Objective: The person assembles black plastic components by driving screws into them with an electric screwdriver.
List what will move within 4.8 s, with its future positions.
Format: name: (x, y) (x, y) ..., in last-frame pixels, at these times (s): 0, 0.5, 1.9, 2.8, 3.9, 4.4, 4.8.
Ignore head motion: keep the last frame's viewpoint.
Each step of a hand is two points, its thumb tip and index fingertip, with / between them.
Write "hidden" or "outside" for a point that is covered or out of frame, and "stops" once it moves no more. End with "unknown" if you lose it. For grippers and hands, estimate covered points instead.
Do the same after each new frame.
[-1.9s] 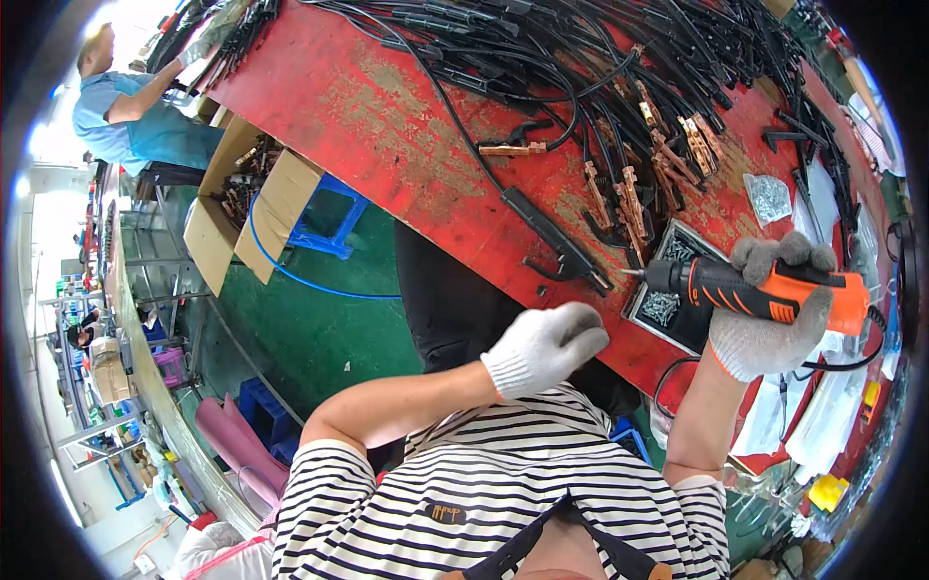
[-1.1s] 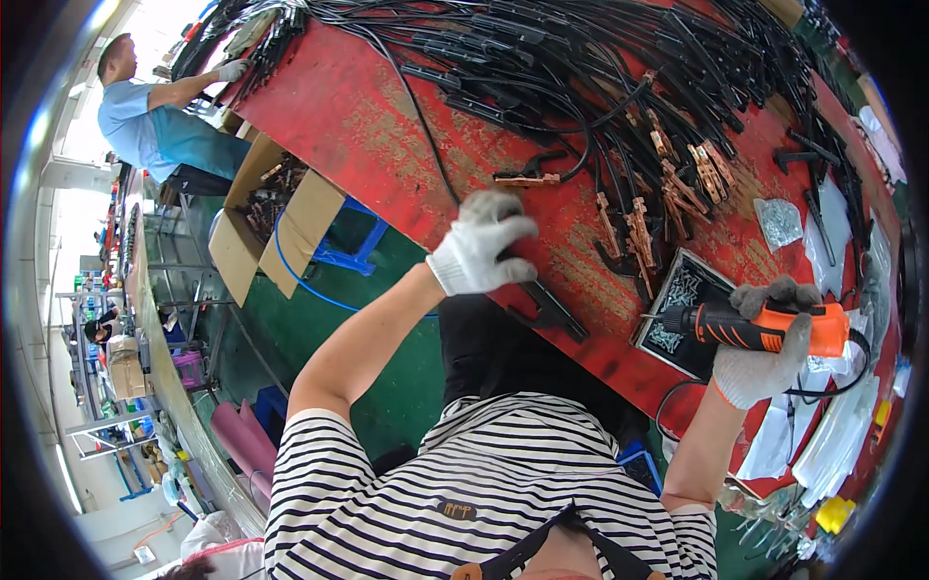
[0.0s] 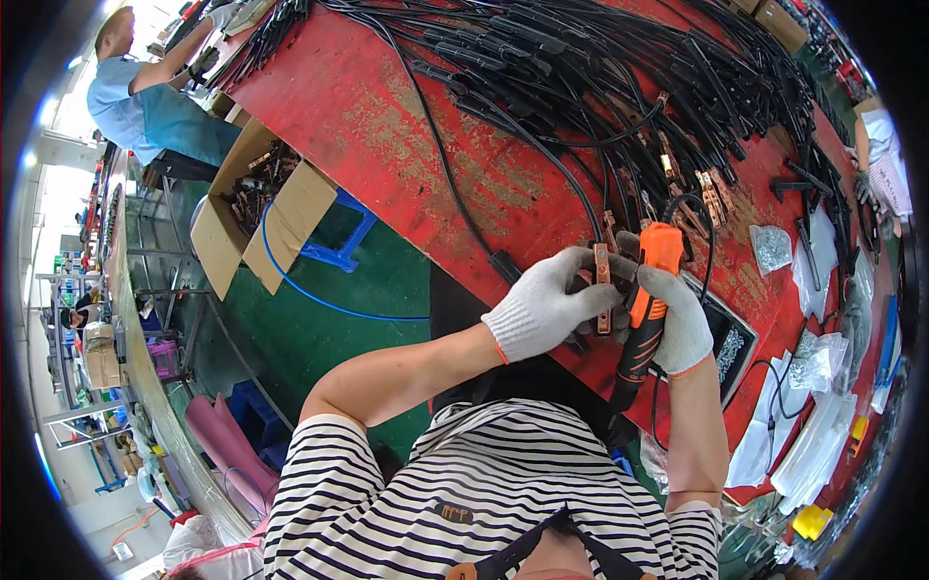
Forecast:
orange and black electric screwdriver: (647, 312) (644, 324) (616, 349) (604, 351) (606, 325) stops
copper clamp jaw on a cable: (602, 287) (603, 296) (562, 327) (555, 334) (561, 319) (558, 322) (562, 307)
black plastic electrode holder housing: (491, 115) (472, 97) (507, 235) (532, 244) (550, 223) (544, 225) (551, 208)
left hand: (611, 295)/(606, 271) (529, 133)/(499, 123) (512, 222)/(524, 230) (547, 235)/(550, 250) (562, 231)/(563, 238) (551, 230)/(558, 243) (544, 215)/(559, 223)
right hand: (647, 273)/(621, 247) (656, 311)/(604, 274) (603, 343)/(571, 297) (586, 327)/(571, 313) (594, 297)/(583, 275) (593, 296)/(585, 265) (597, 289)/(591, 264)

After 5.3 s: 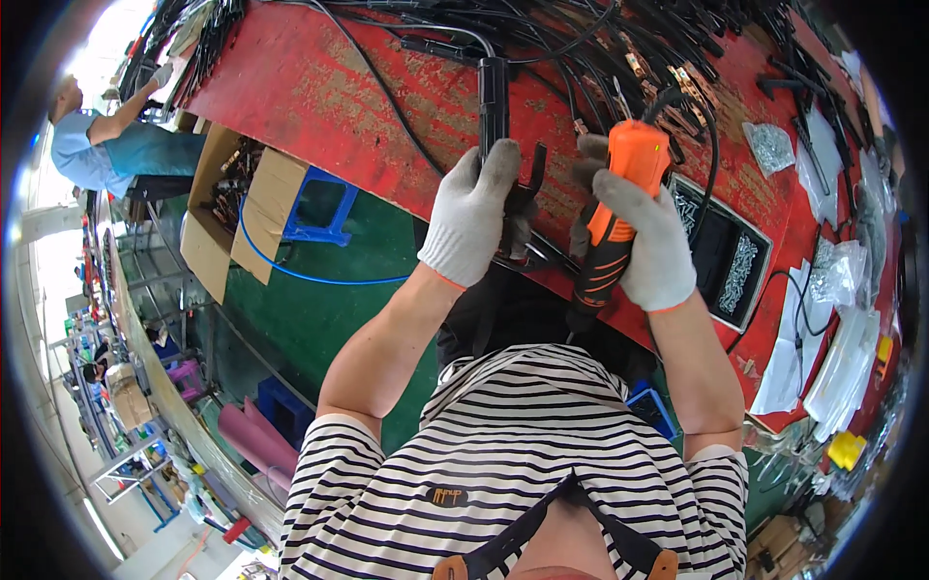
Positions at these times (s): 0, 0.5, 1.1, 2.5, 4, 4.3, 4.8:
orange and black electric screwdriver: (617, 225) (558, 190) (569, 196) (560, 197) (573, 172) (800, 233) (812, 313)
black plastic electrode holder housing: (496, 145) (513, 145) (512, 159) (495, 149) (510, 126) (511, 130) (532, 132)
left hand: (504, 144)/(521, 170) (502, 185)/(518, 183) (533, 236)/(512, 222) (517, 247)/(527, 225) (534, 223)/(534, 218) (527, 220)/(535, 215) (541, 206)/(545, 205)
right hand: (597, 180)/(580, 156) (526, 143)/(508, 130) (554, 156)/(518, 118) (532, 186)/(530, 144) (551, 173)/(540, 157) (863, 207)/(827, 153) (862, 334)/(873, 292)

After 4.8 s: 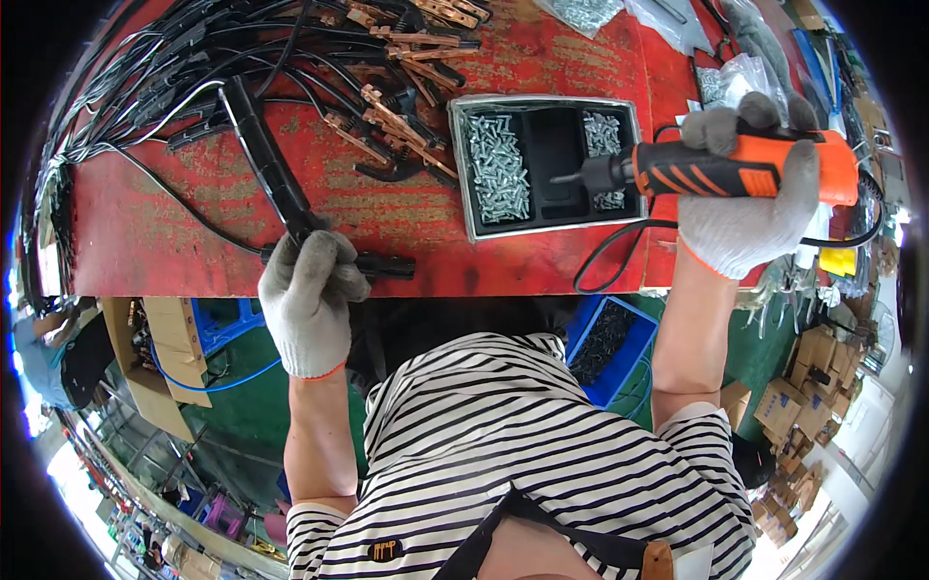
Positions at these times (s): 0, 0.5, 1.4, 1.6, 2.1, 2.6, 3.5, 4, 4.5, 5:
orange and black electric screwdriver: (718, 168) (673, 136) (666, 135) (667, 134) (640, 129) (660, 129) (639, 124) (635, 125) (640, 136) (633, 136)
black plastic electrode holder housing: (270, 171) (277, 170) (286, 168) (284, 167) (290, 164) (294, 162) (298, 169) stops
left hand: (317, 236)/(330, 227) (321, 242)/(329, 228) (325, 237)/(339, 232) (323, 237)/(340, 237) (324, 233)/(336, 212) (326, 230)/(342, 212) stops
right hand: (809, 166)/(798, 103) (722, 121)/(718, 58) (721, 109)/(717, 54) (729, 109)/(722, 47) (687, 102)/(678, 39) (712, 99)/(708, 38) (673, 91)/(677, 33) (672, 91)/(674, 26) (680, 102)/(674, 36) (673, 100)/(668, 33)

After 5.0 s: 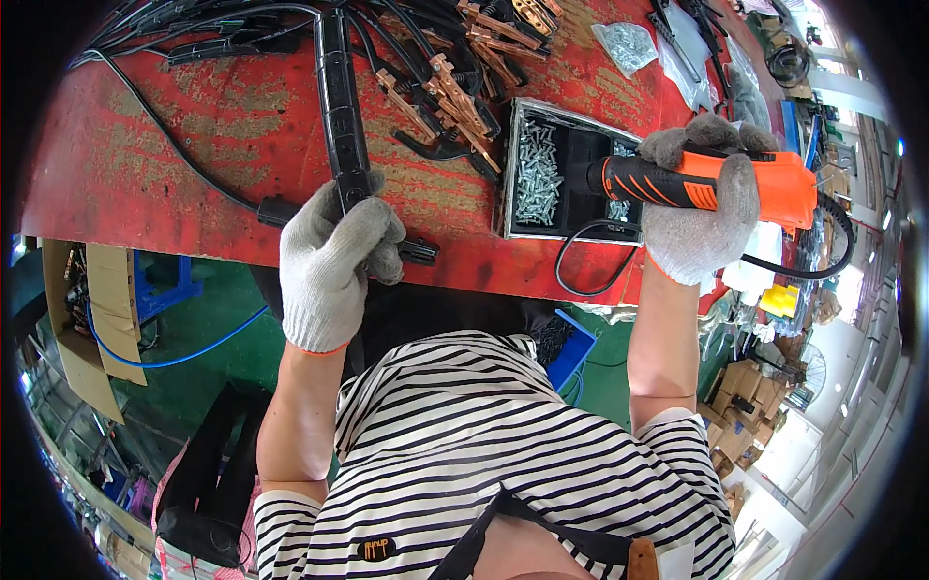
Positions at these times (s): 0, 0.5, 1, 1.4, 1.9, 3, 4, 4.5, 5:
orange and black electric screwdriver: (697, 186) (706, 186) (656, 121) (515, 89) (472, 95) (334, 82) (766, 223) (735, 228) (732, 231)
left hand: (369, 200)/(379, 184) (366, 202)/(374, 186) (380, 217)/(383, 207) (381, 229)/(383, 213) (381, 228)/(382, 222) (386, 227)/(388, 224) (369, 211)/(374, 199) (357, 200)/(365, 198) (357, 196)/(367, 195)
right hand: (738, 173)/(744, 123) (771, 183)/(773, 134) unknown

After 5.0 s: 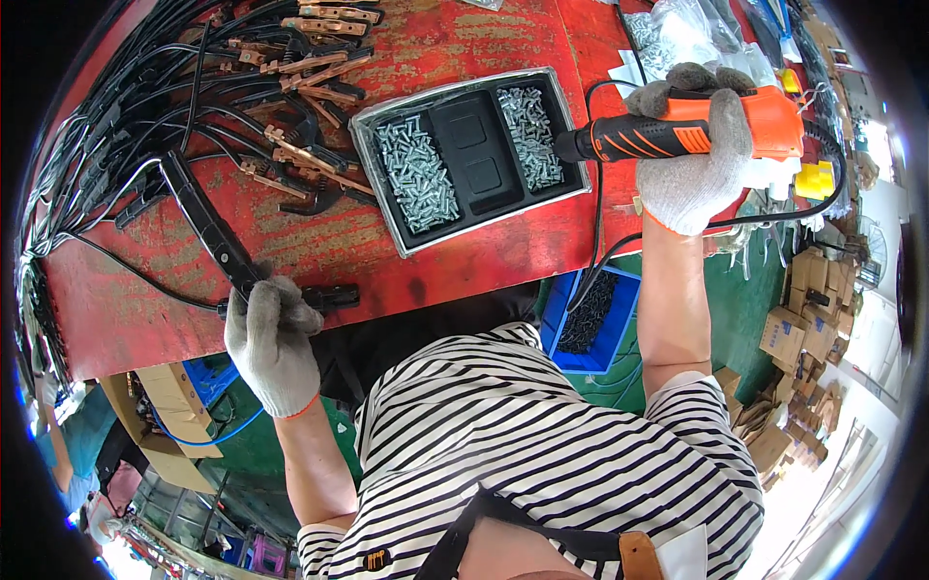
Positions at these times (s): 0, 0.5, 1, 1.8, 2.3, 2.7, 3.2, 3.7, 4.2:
orange and black electric screwdriver: (679, 132) (693, 136) (658, 134) (228, 316) (176, 359) (175, 353) (184, 342) (172, 344) (179, 366)
left hand: (256, 286)/(272, 276) (262, 286)/(277, 283) (299, 283)/(301, 272) (297, 298)/(298, 293) (298, 297)/(299, 293) (294, 297)/(297, 294) (295, 296)/(300, 292) stops
right hand: (727, 107)/(721, 76) (747, 107)/(741, 74) (818, 111)/(786, 64) unknown

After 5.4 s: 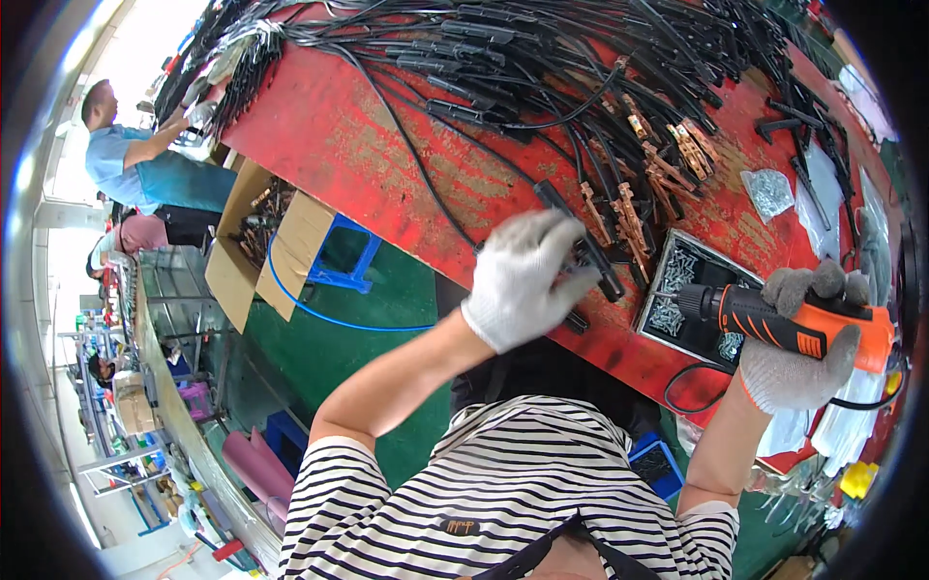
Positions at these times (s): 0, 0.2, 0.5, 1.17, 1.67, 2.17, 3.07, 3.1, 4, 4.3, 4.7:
orange and black electric screwdriver: (784, 322) (791, 324) (794, 316) (745, 260) (740, 272) (728, 293) (665, 304) (666, 305) (634, 311) (628, 317) (639, 321)
black plastic electrode holder housing: (581, 241) (567, 264) (561, 259) (561, 259) (561, 259) (561, 259) (561, 259) (561, 259) hidden hidden hidden
copper clamp jaw on a cable: (620, 64) (620, 64) (620, 64) (629, 69) (659, 94) (702, 134) (625, 287) (625, 287) (590, 328) (586, 334) (578, 324)
black plastic electrode holder housing: (462, 113) (462, 113) (462, 113) (462, 113) (462, 113) (462, 113) (466, 119) (465, 115) (556, 238) (549, 249) (545, 241)
left hand: (590, 278)/(587, 233) (580, 267)/(582, 227) (605, 164)/(590, 145) (604, 91)/(599, 95) (629, 77)/(611, 75) (680, 161)/(681, 142) (474, 117)/(448, 114) (468, 111)/(461, 110) (548, 214)/(569, 240) (559, 238)/(573, 249) (548, 231)/(568, 232)
right hand: (849, 343)/(845, 275) (842, 343)/(847, 283) (839, 321)/(837, 280) (764, 230)/(751, 213) (760, 238)/(755, 222) (761, 245)/(729, 219) (687, 271)/(640, 256) (687, 273)/(640, 258) (608, 332)/(594, 286) (601, 336)/(588, 290) (612, 322)/(600, 282)

